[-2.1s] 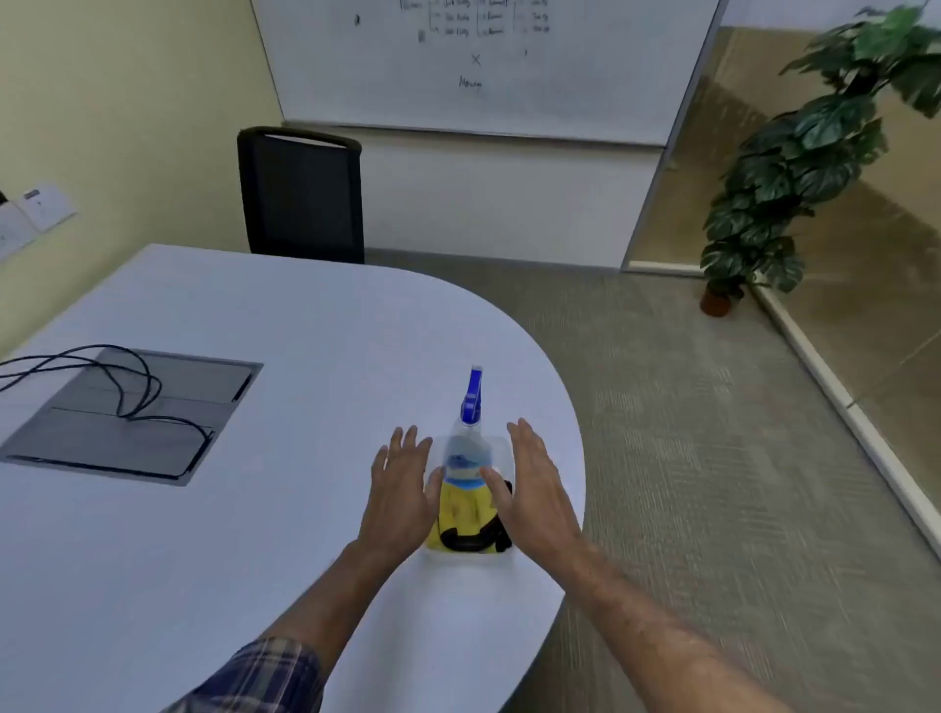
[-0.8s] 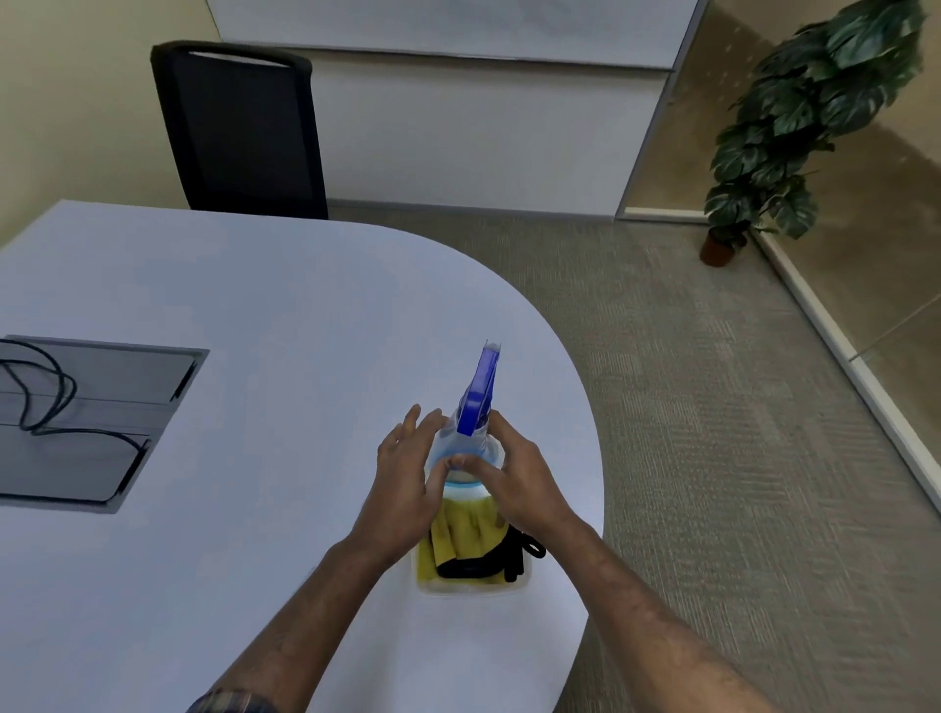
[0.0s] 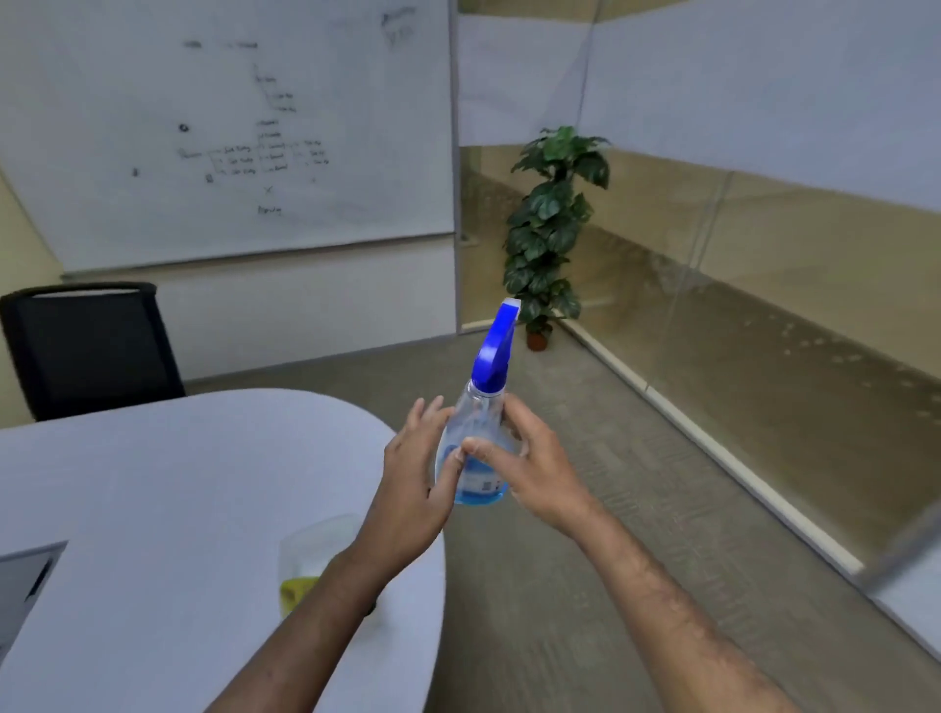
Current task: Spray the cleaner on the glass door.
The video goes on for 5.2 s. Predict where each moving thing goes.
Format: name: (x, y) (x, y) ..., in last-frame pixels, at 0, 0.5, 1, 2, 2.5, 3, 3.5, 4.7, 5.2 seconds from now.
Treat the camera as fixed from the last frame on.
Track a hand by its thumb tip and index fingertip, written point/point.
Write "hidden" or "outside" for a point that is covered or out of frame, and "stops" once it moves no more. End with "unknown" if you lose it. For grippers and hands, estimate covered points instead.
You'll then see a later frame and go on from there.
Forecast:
blue spray bottle of cleaner: (481, 423) outside outside hidden hidden hidden hidden hidden hidden
left hand: (463, 447)/(459, 402) outside outside unknown
right hand: (468, 439)/(470, 409) outside outside unknown

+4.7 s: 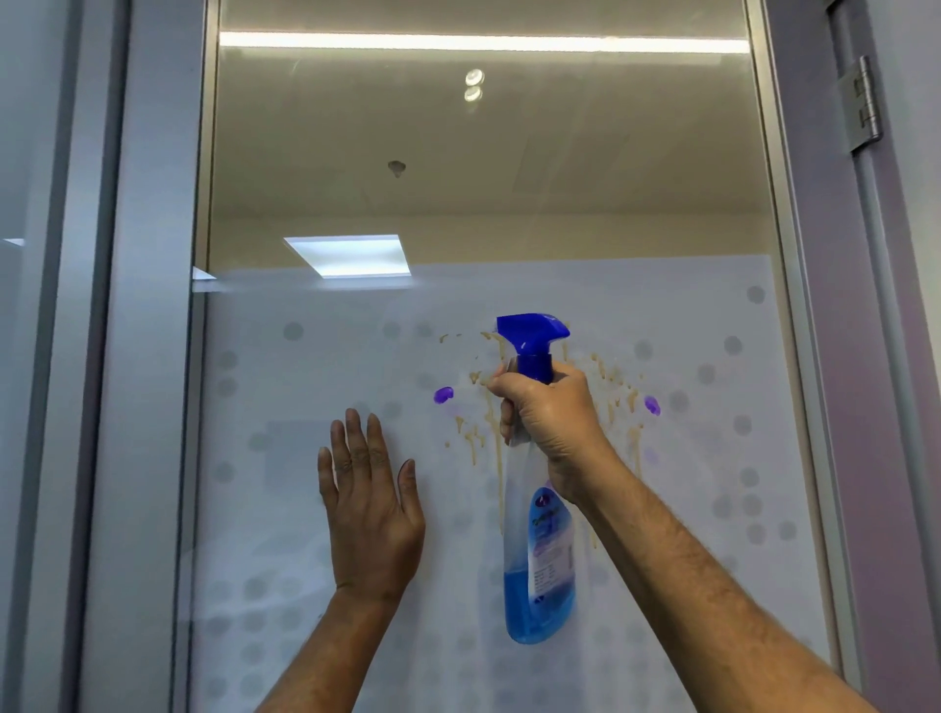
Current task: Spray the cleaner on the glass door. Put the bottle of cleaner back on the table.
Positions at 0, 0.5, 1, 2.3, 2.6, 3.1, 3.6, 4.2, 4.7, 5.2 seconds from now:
blue spray bottle of cleaner: (534, 485) (564, 579) (667, 622) outside hidden hidden hidden hidden hidden hidden
right hand: (492, 382)/(496, 374) (509, 473)/(507, 464) (630, 499)/(630, 490) outside unknown

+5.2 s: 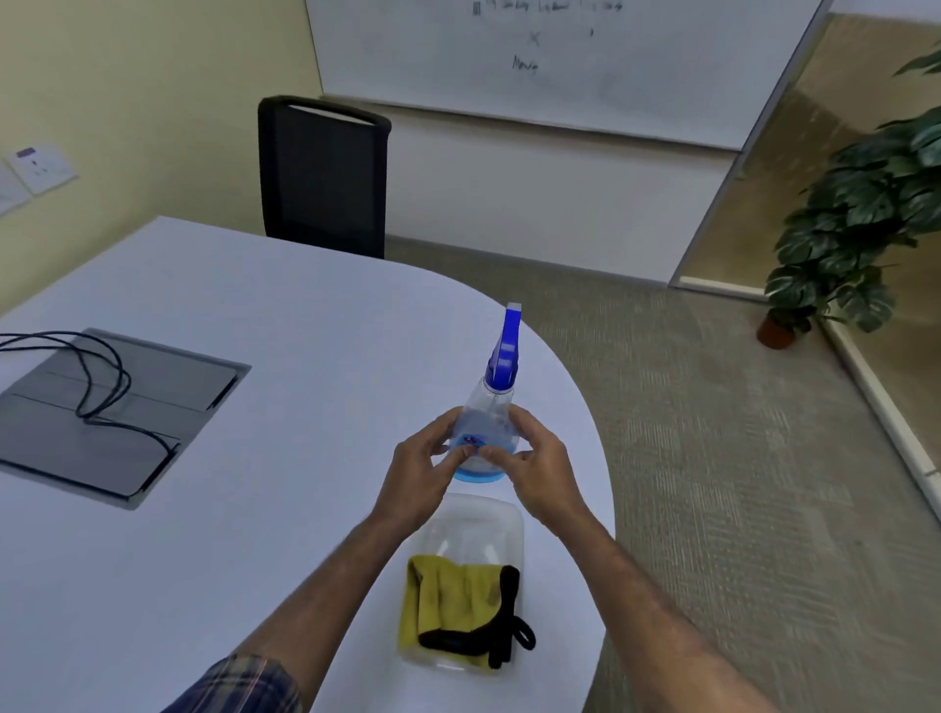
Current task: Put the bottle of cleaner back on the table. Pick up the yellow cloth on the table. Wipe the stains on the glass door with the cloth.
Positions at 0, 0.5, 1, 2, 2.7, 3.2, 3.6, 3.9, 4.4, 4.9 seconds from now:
blue spray bottle of cleaner: (490, 412) (475, 440) (471, 453) (469, 457) (469, 457) (469, 457) (469, 457) (469, 457) hidden hidden
yellow cloth with black trim: (462, 610) (462, 610) (462, 610) (452, 608) (460, 590) (525, 604) outside hidden hidden hidden
left hand: (473, 445)/(463, 406) (459, 468)/(452, 438) (454, 482)/(444, 451) (441, 569)/(423, 535) (432, 579)/(414, 557) (485, 549)/(469, 532) outside unknown
right hand: (483, 445)/(496, 406) (471, 470)/(480, 435) (472, 486)/(494, 448) (472, 588)/(474, 571) (480, 567)/(476, 548) (565, 595)/(562, 569) outside unknown

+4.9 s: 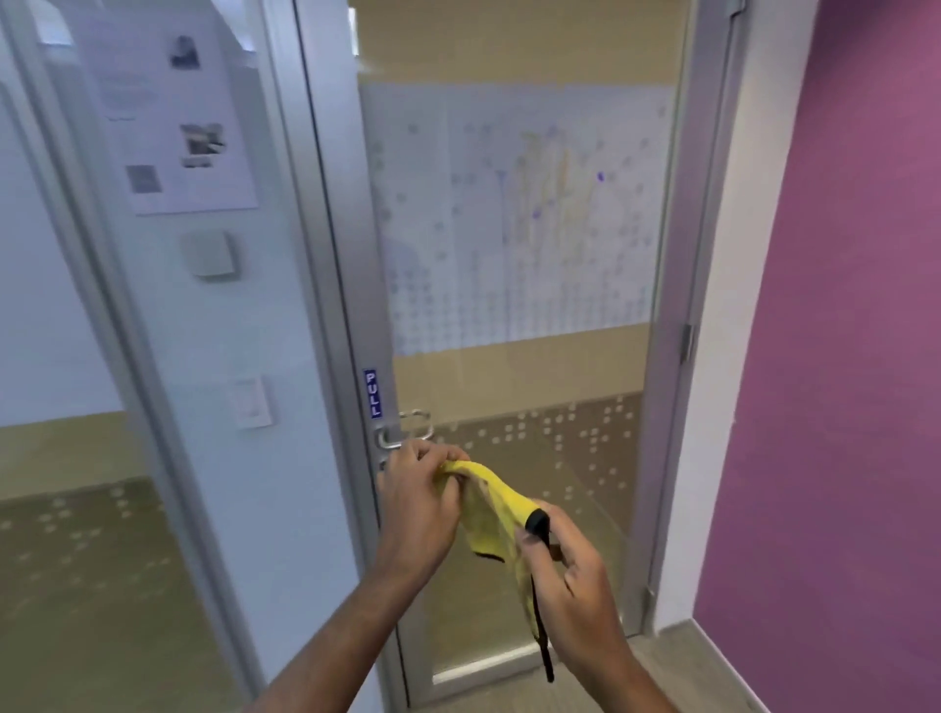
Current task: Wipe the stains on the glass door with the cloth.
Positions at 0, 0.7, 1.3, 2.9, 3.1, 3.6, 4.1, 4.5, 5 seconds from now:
yellow cloth with black trim: (498, 523) (578, 366) (514, 340) (530, 299) (521, 299) (528, 302) (524, 266) (548, 277) (548, 227)
left hand: (452, 477)/(470, 463) (548, 355)/(571, 347) (498, 320)/(517, 320) (461, 235)/(451, 215) stops
right hand: (521, 531)/(503, 518) (556, 389)/(562, 380) (492, 355)/(527, 334) (520, 280)/(521, 276) (494, 284)/(516, 279) (499, 285)/(520, 273) (493, 249)/(503, 231) (521, 265)/(539, 246) (519, 201)/(535, 185)

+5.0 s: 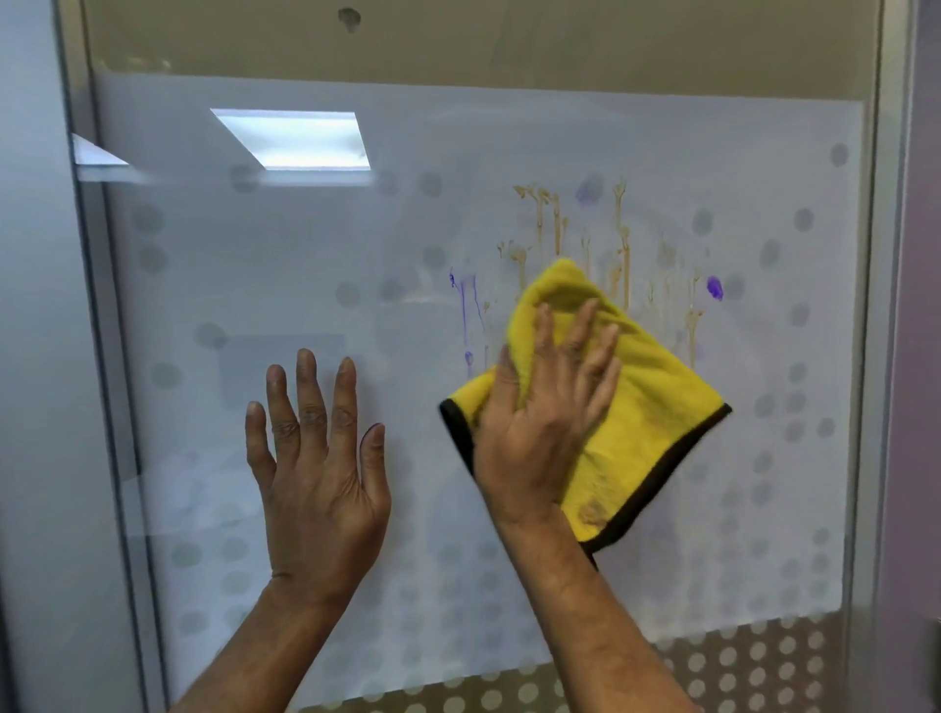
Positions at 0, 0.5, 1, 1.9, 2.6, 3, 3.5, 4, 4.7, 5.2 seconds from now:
yellow cloth with black trim: (588, 404) (663, 475) (594, 330) (690, 241) (689, 352) (626, 252) (731, 355) (553, 190) (597, 460) (722, 303)
left hand: (363, 423)/(330, 363) (358, 423)/(327, 365) (360, 422)/(324, 366) (372, 414)/(322, 362) (371, 414)/(320, 360) (375, 415)/(322, 361) (395, 350)/(346, 300) (382, 354)/(327, 304) (380, 368)/(329, 312) (393, 364)/(333, 310)
right hand: (509, 346)/(551, 307) (592, 449)/(636, 406) (507, 296)/(539, 247) (614, 200)/(649, 161) (621, 356)/(656, 296) (539, 236)/(568, 178) (661, 367)/(695, 308) (468, 198)/(478, 142) (538, 515)/(547, 436) (664, 256)/(699, 223)

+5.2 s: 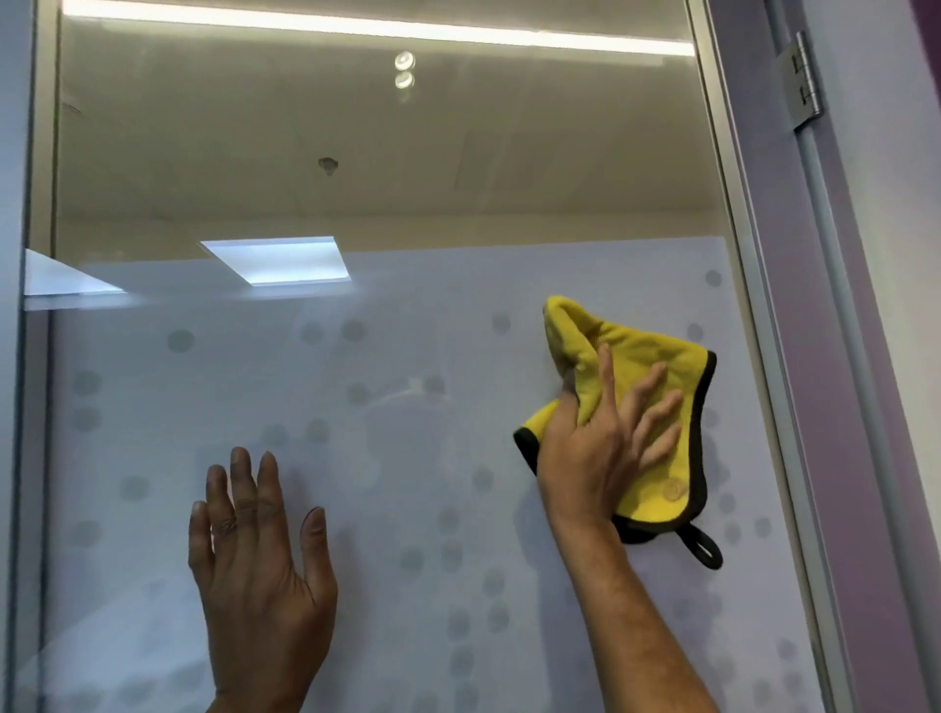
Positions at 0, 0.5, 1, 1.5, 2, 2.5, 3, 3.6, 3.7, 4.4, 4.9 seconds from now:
yellow cloth with black trim: (625, 419) (430, 384) (662, 407) (459, 318) (383, 488) (544, 641) (544, 434) (395, 528) (418, 593) outside hidden
left hand: (307, 509)/(255, 456) (297, 510)/(253, 462) (300, 512)/(252, 463) (295, 511)/(252, 462) (236, 531)/(211, 469) (283, 532)/(255, 474) (282, 534)/(257, 477) (200, 531)/(188, 483) (254, 527)/(252, 507) outside unknown
right hand: (566, 381)/(596, 347) (356, 423)/(348, 360) (595, 382)/(628, 345) (374, 320)/(385, 273) (321, 572)/(307, 503) (497, 683)/(475, 605) (461, 400)/(482, 353) (317, 588)/(292, 542) (334, 649)/(311, 612) outside unknown

